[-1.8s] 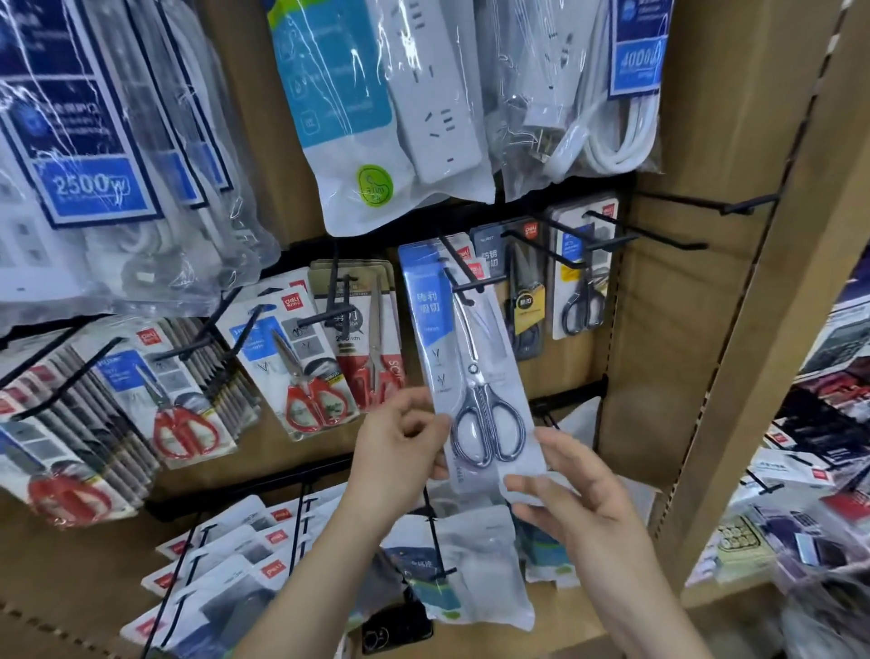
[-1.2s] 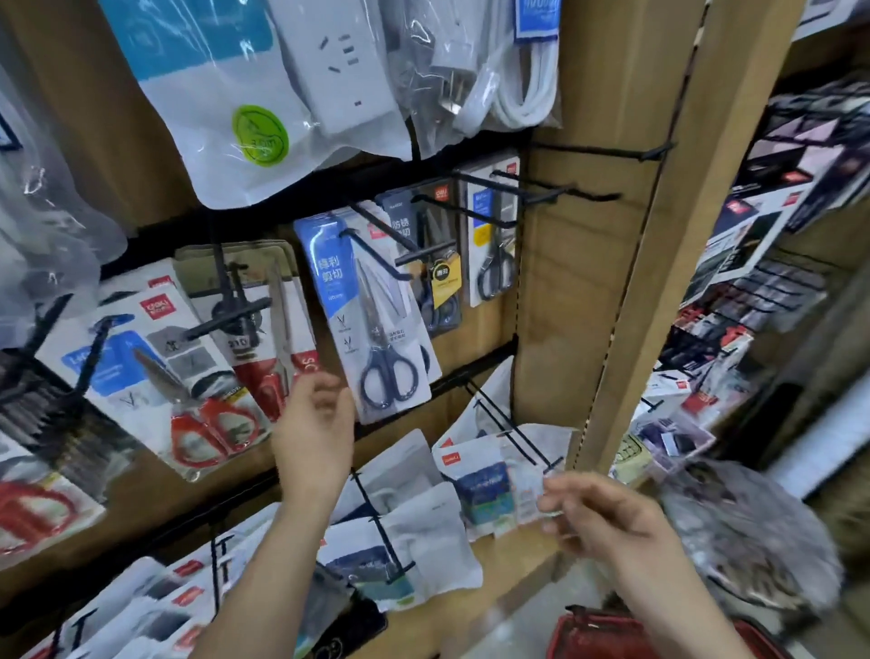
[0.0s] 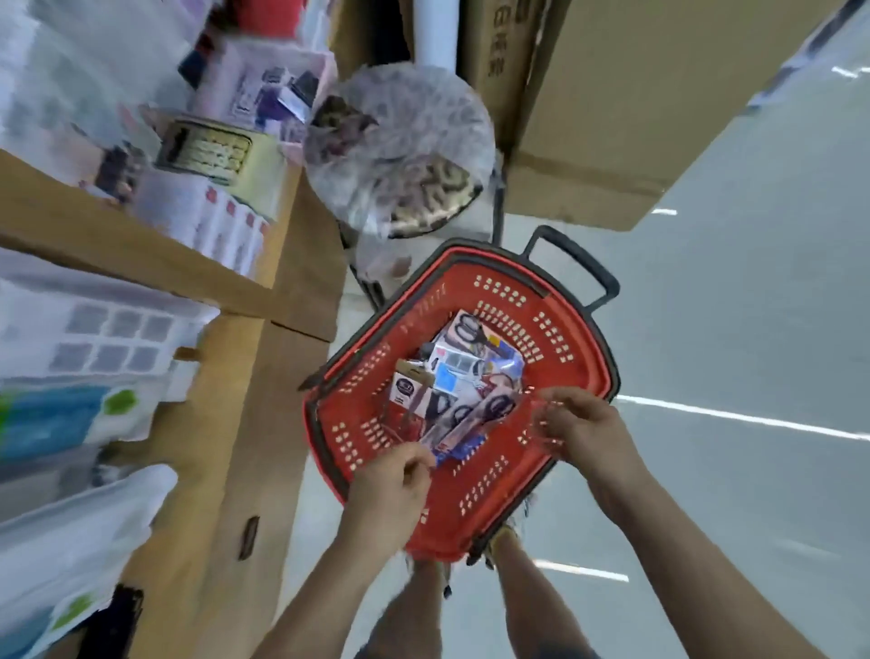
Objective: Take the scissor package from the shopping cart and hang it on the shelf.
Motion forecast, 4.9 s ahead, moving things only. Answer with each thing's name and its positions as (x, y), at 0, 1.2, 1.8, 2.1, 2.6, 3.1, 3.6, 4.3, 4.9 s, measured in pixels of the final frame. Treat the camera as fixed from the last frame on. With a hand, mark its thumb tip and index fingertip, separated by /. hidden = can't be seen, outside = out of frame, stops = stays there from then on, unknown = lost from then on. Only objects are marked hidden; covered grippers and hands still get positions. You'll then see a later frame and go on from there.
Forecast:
white-blue pack of red scissors: hidden (479, 360) (509, 338) (519, 350) (549, 376) (599, 299) hidden hidden hidden
red-gold pack of red scissors: (409, 401) (433, 388) (485, 370) (494, 390) (498, 409) (537, 501) hidden hidden hidden
blue-white pack of navy scissors: hidden hidden (447, 373) (447, 373) (399, 383) (430, 395) hidden hidden hidden
left hand: (423, 465)/(439, 467) (423, 376)/(432, 371) (412, 376)/(416, 361) (435, 403)/(435, 379) (370, 402)/(353, 378) (446, 518)/(323, 468) unknown
right hand: (547, 411)/(534, 404) (486, 364)/(493, 312) (498, 362)/(495, 363) (507, 376)/(511, 351) (534, 408)/(511, 395) (511, 372)/(504, 363) unknown

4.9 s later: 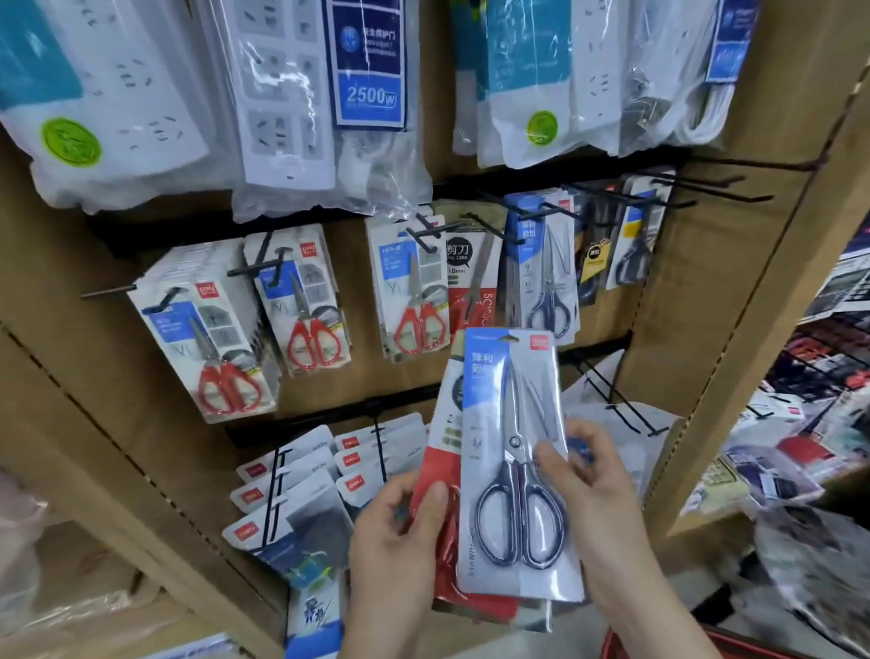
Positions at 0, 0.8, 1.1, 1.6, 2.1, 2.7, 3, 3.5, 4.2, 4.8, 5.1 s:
white-blue pack of red scissors: (501, 409) (536, 385) (557, 393) (606, 379) (602, 382) (578, 374) (583, 375) (576, 368) (449, 372) (447, 347) (436, 329)
red-gold pack of red scissors: (444, 476) (501, 396) (515, 382) (551, 351) (542, 326) (493, 271) (485, 272) (480, 252) stops
blue-white pack of navy scissors: (517, 462) (611, 369) (599, 416) hidden hidden hidden hidden hidden (579, 360) (546, 370) (535, 380)
left hand: (440, 483)/(447, 477) (458, 437)/(450, 424) (470, 426)/(462, 416) (517, 405)/(500, 397) (503, 364)/(488, 344) (472, 296)/(467, 268) (477, 356)/(479, 300) (570, 360)/(552, 348) (440, 374)/(408, 339) (431, 372)/(420, 326) (427, 348)/(406, 300)
right hand: (536, 448)/(544, 433) (630, 379)/(641, 353) (593, 411)/(578, 414) (620, 377)/(602, 387) (629, 365)/(600, 387) (602, 368)/(586, 382) (608, 369)/(588, 379) (602, 367)/(591, 361) (603, 365)/(594, 356) (573, 375)/(561, 367) (559, 383)/(551, 376)

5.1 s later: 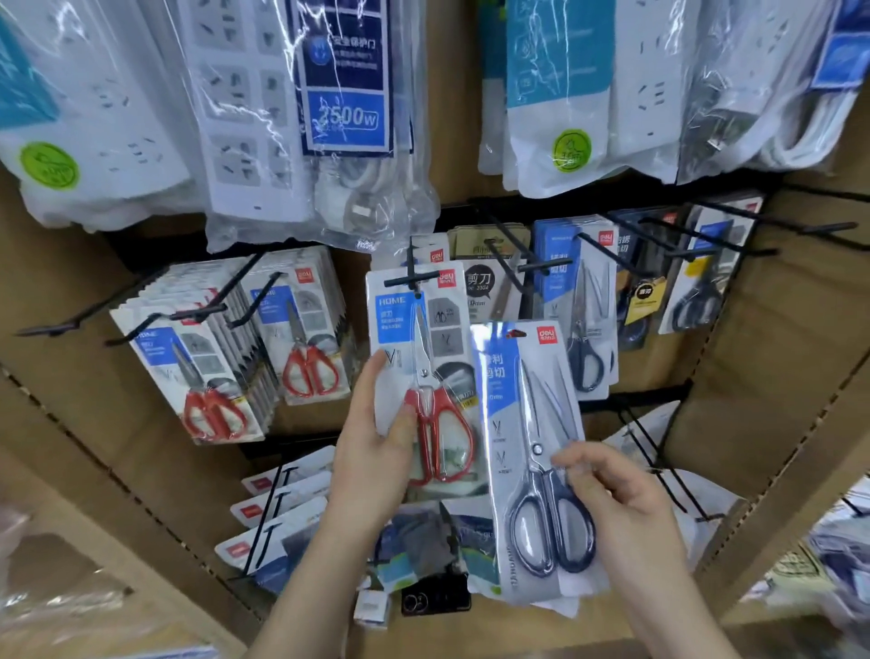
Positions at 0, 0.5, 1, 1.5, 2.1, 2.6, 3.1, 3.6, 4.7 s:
white-blue pack of red scissors: (426, 380) (413, 331) (421, 313) stops
blue-white pack of navy scissors: (534, 459) (541, 446) (552, 429) (640, 413) (619, 370) (582, 316) stops
left hand: (409, 405)/(390, 347) (401, 361)/(376, 309) (528, 457)/(541, 440) (597, 445)/(620, 428) (605, 440)/(621, 441) (535, 381)/(538, 387) (570, 409)/(559, 418) outside outside
right hand: (565, 467)/(552, 463) (549, 490)/(589, 400) (577, 463)/(580, 442) (682, 486)/(641, 503) (688, 433)/(668, 427) (719, 528)/(698, 525) outside/(803, 653) outside outside

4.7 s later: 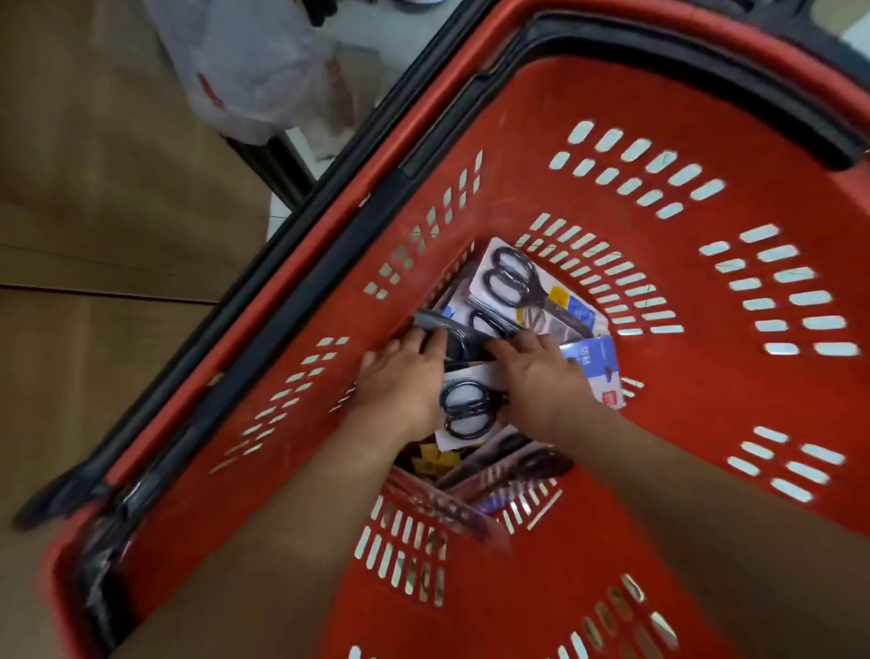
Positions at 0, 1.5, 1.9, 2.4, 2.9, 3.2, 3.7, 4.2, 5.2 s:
white-blue pack of black scissors: (523, 390) (760, 374) (706, 377) outside hidden hidden hidden hidden hidden
black-yellow pack of blue scissors: (446, 340) (557, 453) (576, 434) (652, 520) hidden hidden hidden hidden hidden
black-yellow pack of blue scissors: hidden (409, 453) (460, 418) (420, 517) hidden hidden hidden hidden hidden
left hand: (437, 403)/(439, 322) (526, 549)/(506, 467) (451, 427)/(444, 364) (389, 557)/(393, 518) unknown
right hand: (501, 404)/(492, 345) (654, 418)/(589, 444) (644, 415)/(617, 422) (774, 507)/(723, 504) unknown

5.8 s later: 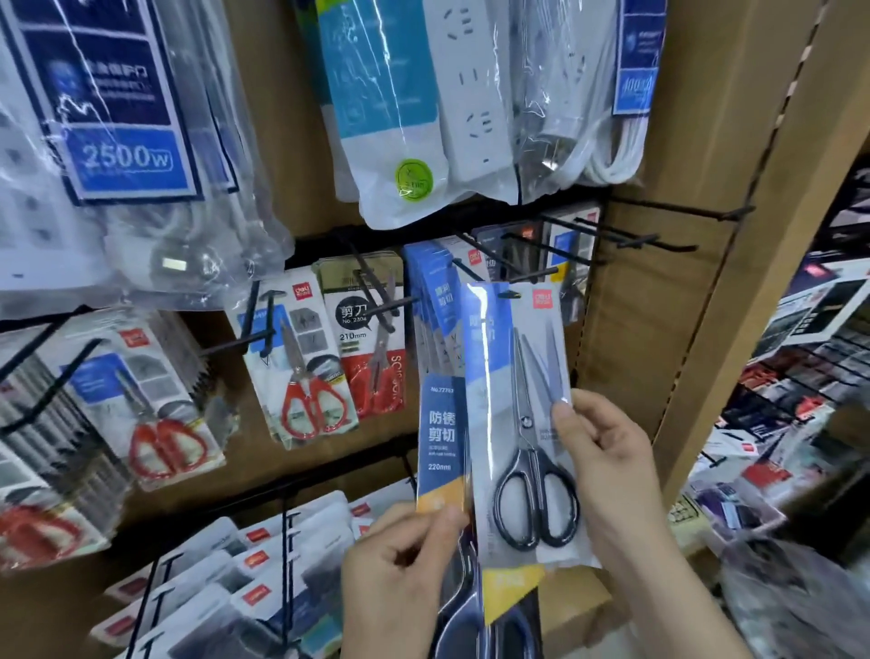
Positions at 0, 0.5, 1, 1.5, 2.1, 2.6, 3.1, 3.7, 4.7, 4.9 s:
white-blue pack of black scissors: (527, 424) (523, 413) (502, 377) (451, 327) (478, 306) stops
black-yellow pack of blue scissors: hidden hidden hidden hidden (476, 431) (580, 456) (620, 399) (620, 382) (556, 328) (538, 316)
black-yellow pack of blue scissors: (455, 516) (455, 422) (423, 452) (417, 498) (434, 494) (445, 499) (551, 470) (555, 461) (505, 467) (485, 475)
left hand: (464, 513)/(479, 530) (469, 375)/(472, 374) (410, 420)/(420, 418) (402, 473)/(411, 474) (399, 470)/(407, 449) (416, 487)/(441, 458) (553, 450)/(581, 451) (568, 456)/(579, 458) (486, 457)/(515, 440) (463, 476)/(492, 454)
right hand: (552, 407)/(538, 403) (549, 387)/(530, 370) (493, 429)/(534, 351) (441, 385)/(473, 357) (483, 479)/(463, 457) (613, 448)/(593, 439) (660, 401)/(638, 384) (662, 395)/(643, 380) (606, 408)/(596, 411) (588, 384)/(576, 386)

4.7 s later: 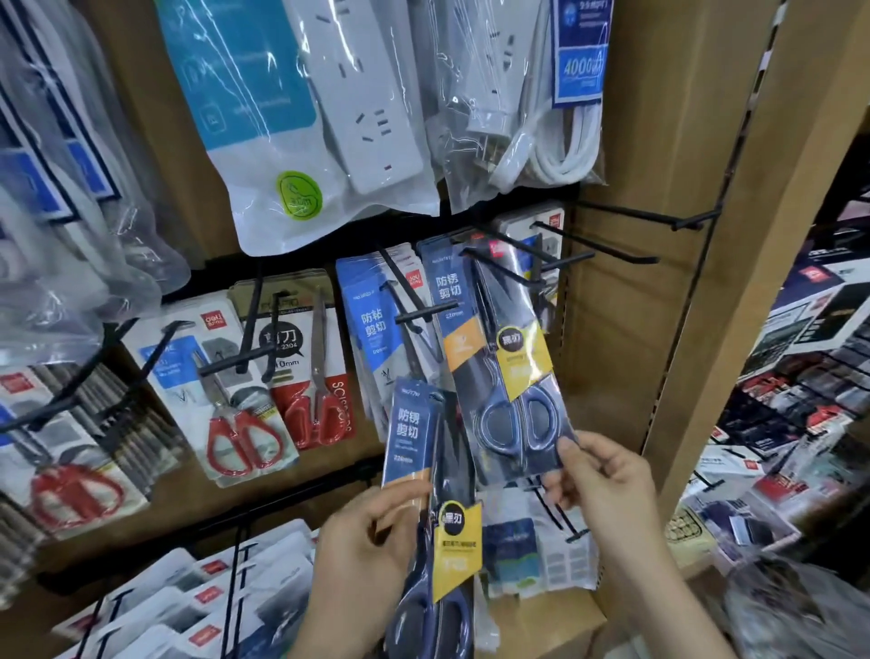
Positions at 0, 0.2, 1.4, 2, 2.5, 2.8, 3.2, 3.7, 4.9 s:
black-yellow pack of blue scissors: (496, 356) (486, 338) (470, 266) (470, 266) (470, 266) (470, 266) (470, 266) (470, 266) hidden
black-yellow pack of blue scissors: (432, 523) (405, 535) (497, 489) (550, 427) (561, 429) (560, 436) (581, 464) (550, 424) (469, 312)
left hand: (415, 508)/(442, 493) (385, 533)/(409, 513) (448, 388)/(464, 395) (506, 305)/(509, 348) (519, 297)/(494, 356) (503, 297)/(492, 352) (500, 305)/(502, 353) (484, 298)/(467, 348) (438, 402)/(450, 368)
right hand: (562, 445)/(548, 449) (549, 411)/(534, 415) (531, 604)/(514, 539) (601, 535)/(556, 505) (621, 501)/(583, 522) (651, 508)/(603, 542) (707, 529)/(660, 575) (635, 509)/(603, 523) (546, 429)/(534, 409)

